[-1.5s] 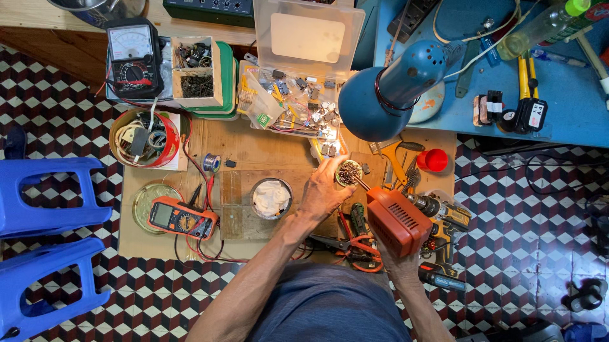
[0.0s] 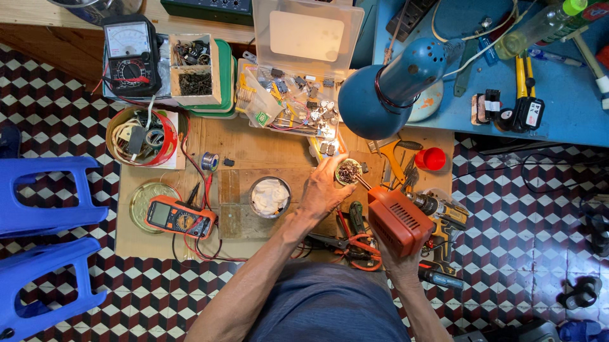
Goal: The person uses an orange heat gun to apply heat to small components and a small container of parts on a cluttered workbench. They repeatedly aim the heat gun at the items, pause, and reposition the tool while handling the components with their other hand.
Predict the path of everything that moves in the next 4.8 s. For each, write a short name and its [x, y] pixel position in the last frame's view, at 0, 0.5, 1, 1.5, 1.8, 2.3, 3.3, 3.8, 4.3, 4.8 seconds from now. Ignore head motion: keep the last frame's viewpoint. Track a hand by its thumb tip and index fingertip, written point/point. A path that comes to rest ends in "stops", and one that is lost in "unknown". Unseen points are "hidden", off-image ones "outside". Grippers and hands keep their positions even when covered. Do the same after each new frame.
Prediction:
orange heat gun (soldering gun): [400, 221] [404, 225] [405, 225] [399, 221] [399, 221] [415, 221] [405, 225] [440, 239] outside [596, 107]
small round container of parts: [348, 172] [345, 172] [347, 174] [348, 174] [348, 175] [342, 179] [350, 191] [330, 202] [332, 196] [342, 188]
left hand: [354, 187]/[347, 156] [351, 186]/[344, 154] [353, 186]/[345, 156] [355, 189]/[346, 157] [354, 188]/[346, 158] [349, 192]/[339, 164] [352, 201]/[347, 172] [334, 203]/[327, 183] [333, 204]/[316, 172] unknown
right hand: [376, 233]/[388, 220] [379, 236]/[394, 226] [377, 235]/[389, 223] [375, 235]/[384, 219] [375, 238]/[380, 220] [380, 228]/[385, 220] [374, 237]/[379, 227] [415, 248]/[419, 245] outside/[607, 178] [572, 106]/[558, 117]

